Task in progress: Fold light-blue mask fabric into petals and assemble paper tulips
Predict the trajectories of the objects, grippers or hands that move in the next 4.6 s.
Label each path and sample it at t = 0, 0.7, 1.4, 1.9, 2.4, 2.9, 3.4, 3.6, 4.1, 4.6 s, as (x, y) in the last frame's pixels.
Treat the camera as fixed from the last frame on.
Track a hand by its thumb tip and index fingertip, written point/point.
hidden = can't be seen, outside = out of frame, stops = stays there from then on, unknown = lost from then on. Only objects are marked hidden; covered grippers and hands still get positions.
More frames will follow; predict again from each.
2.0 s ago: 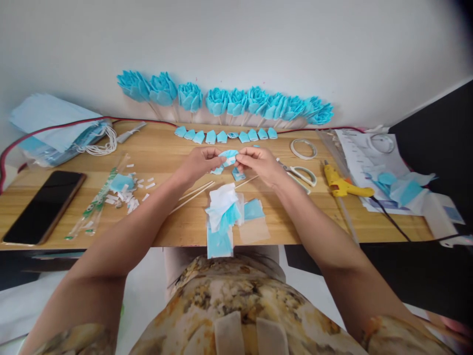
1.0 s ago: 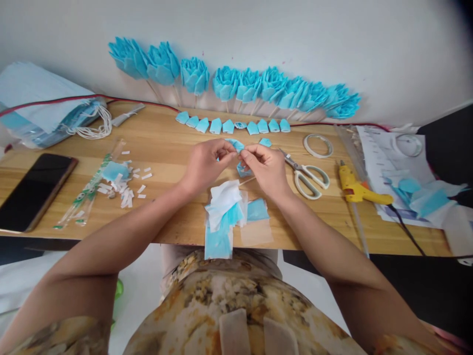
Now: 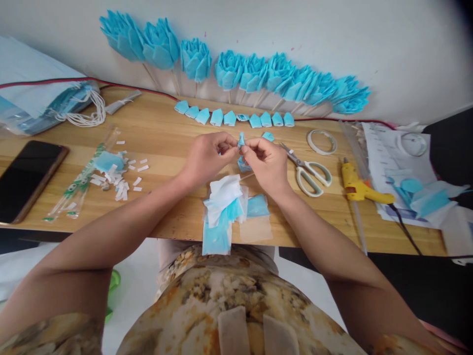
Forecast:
light-blue fabric petal with tape: (241, 141) (241, 142) (241, 142) (241, 143) (244, 137) (237, 143) (233, 149) (235, 147) (237, 140) (241, 138)
left hand: (233, 150)/(236, 151) (234, 150)/(234, 154) (231, 152)/(236, 153) (234, 150)/(235, 153) (170, 135)/(172, 138) (122, 147)/(127, 144) (229, 159)/(224, 160) (231, 155)/(219, 161) (233, 150)/(222, 157) (228, 142)/(224, 148)
right hand: (241, 146)/(241, 153) (242, 149)/(240, 153) (240, 148)/(241, 154) (240, 149)/(242, 153) (249, 139)/(253, 145) (241, 147)/(246, 151) (242, 152)/(242, 157) (247, 149)/(242, 154) (244, 149)/(242, 153) (244, 146)/(245, 155)

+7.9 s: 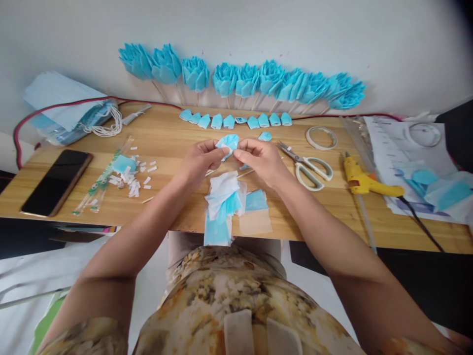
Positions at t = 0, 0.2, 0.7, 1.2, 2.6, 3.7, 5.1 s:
light-blue fabric petal with tape: (228, 144) (233, 141) (234, 141) (234, 145) (228, 145) (227, 146) (251, 135)
left hand: (233, 151)/(220, 157) (225, 141)/(219, 143) (225, 153)/(229, 150) (226, 154)/(229, 154) (110, 150)/(116, 158) (176, 152)/(183, 144) (220, 146)/(218, 148)
right hand: (234, 151)/(238, 160) (235, 148)/(240, 157) (234, 150)/(237, 158) (236, 153)/(236, 160) (235, 153)/(237, 160) (232, 154)/(235, 162) (258, 123)/(262, 130)

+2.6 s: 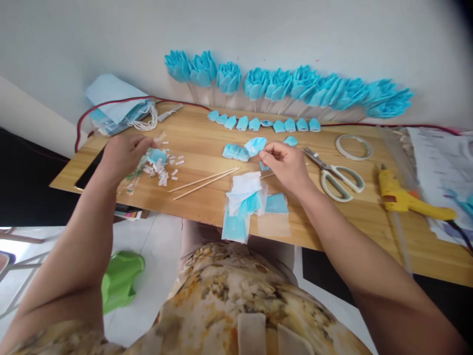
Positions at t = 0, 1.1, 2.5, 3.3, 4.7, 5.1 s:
light-blue fabric petal with tape: (255, 146) (253, 147) (280, 137) (263, 160) (269, 155) (285, 135)
strip of joined light-blue petals: (236, 152) (236, 152) (236, 152) (236, 152) (257, 145) (279, 120)
left hand: (148, 142)/(151, 149) (208, 148)/(212, 142) (244, 147)/(241, 149) (254, 146)/(250, 146) (274, 126)/(272, 130) (283, 140)/(276, 147)
right hand: (260, 154)/(262, 161) (258, 154)/(260, 163) (290, 126)/(291, 134) (267, 151)/(266, 154) (271, 145)/(275, 138) (294, 129)/(299, 122)

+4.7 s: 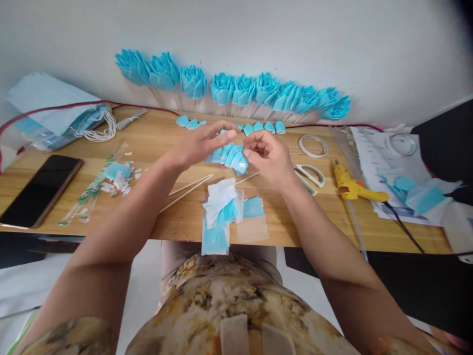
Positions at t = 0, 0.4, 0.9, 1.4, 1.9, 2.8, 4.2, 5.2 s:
light-blue fabric petal with tape: (240, 162) (253, 141) (252, 140) (248, 141) (251, 147) (252, 139) (249, 146) hidden
strip of joined light-blue petals: (225, 155) (244, 129) (244, 126) (239, 127) (247, 130) (246, 125) (240, 134) (248, 149)
left hand: (241, 134)/(240, 136) (251, 147)/(246, 153) (248, 151)/(242, 152) (246, 145)/(232, 150) (252, 154)/(238, 157) (243, 144)/(238, 153) (245, 154)/(234, 160) (241, 151)/(231, 157)
right hand: (241, 152)/(244, 144) (260, 135)/(265, 128) (258, 136)/(263, 126) (267, 127)/(261, 119) (247, 141)/(252, 121) (253, 137)/(260, 117) (244, 146)/(248, 123) (257, 134)/(249, 123)

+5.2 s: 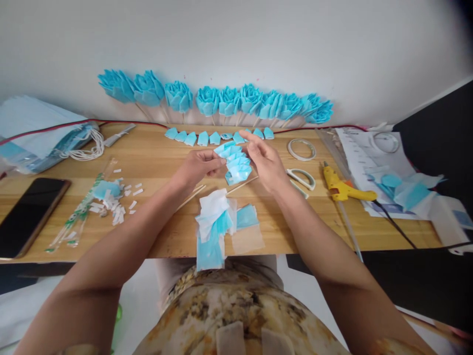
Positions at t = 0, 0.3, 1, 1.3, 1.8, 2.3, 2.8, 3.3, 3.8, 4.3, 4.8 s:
strip of joined light-blue petals: (234, 162) (240, 171) (238, 171) (239, 177) (192, 161) (188, 164) (176, 161) stops
light-blue fabric petal with tape: (232, 180) (232, 180) (232, 180) (232, 180) (232, 180) (232, 180) (228, 179) (221, 158) (219, 162) (218, 165) (219, 157)
left hand: (230, 162)/(220, 168) (234, 173)/(227, 178) (231, 164)/(225, 168) (235, 170)/(229, 172) (176, 156)/(176, 163) (178, 172)/(180, 177) (211, 179)/(210, 186) (226, 159)/(221, 161) (220, 161)/(217, 164) (219, 168)/(211, 173) (212, 157)/(212, 159)
right hand: (243, 145)/(236, 134) (234, 153)/(234, 133) (237, 149)/(233, 138) (235, 150)/(233, 138) (259, 131)/(253, 126) (242, 159)/(234, 156) (234, 175)/(234, 174) (226, 157)/(224, 144) (226, 162)/(231, 168) stops

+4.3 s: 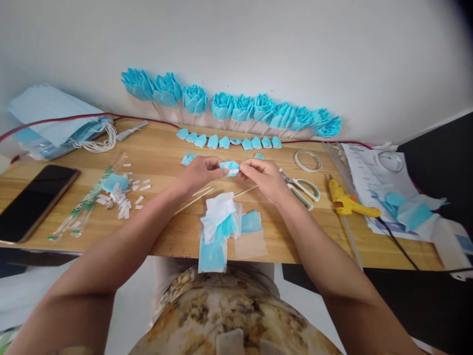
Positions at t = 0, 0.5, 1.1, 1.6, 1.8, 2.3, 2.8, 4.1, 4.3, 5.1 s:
light-blue fabric petal with tape: (230, 169) (232, 160) (232, 159) (233, 160) (234, 160) (234, 161) (234, 161) (229, 165) (228, 164) (233, 159)
left hand: (229, 172)/(220, 176) (223, 160)/(223, 162) (227, 169)/(229, 170) (223, 171)/(228, 175) (225, 172)/(228, 175) (223, 173)/(228, 175) (225, 173)/(229, 174) (232, 172)/(228, 174) (230, 171)/(224, 176) (228, 169)/(230, 168)
right hand: (239, 165)/(237, 174) (239, 166)/(237, 171) (236, 169)/(234, 173) (237, 172)/(234, 175) (237, 172)/(233, 175) (237, 172)/(233, 176) (237, 172)/(234, 175) (234, 174)/(236, 177) (237, 168)/(235, 174) (237, 168)/(237, 174)

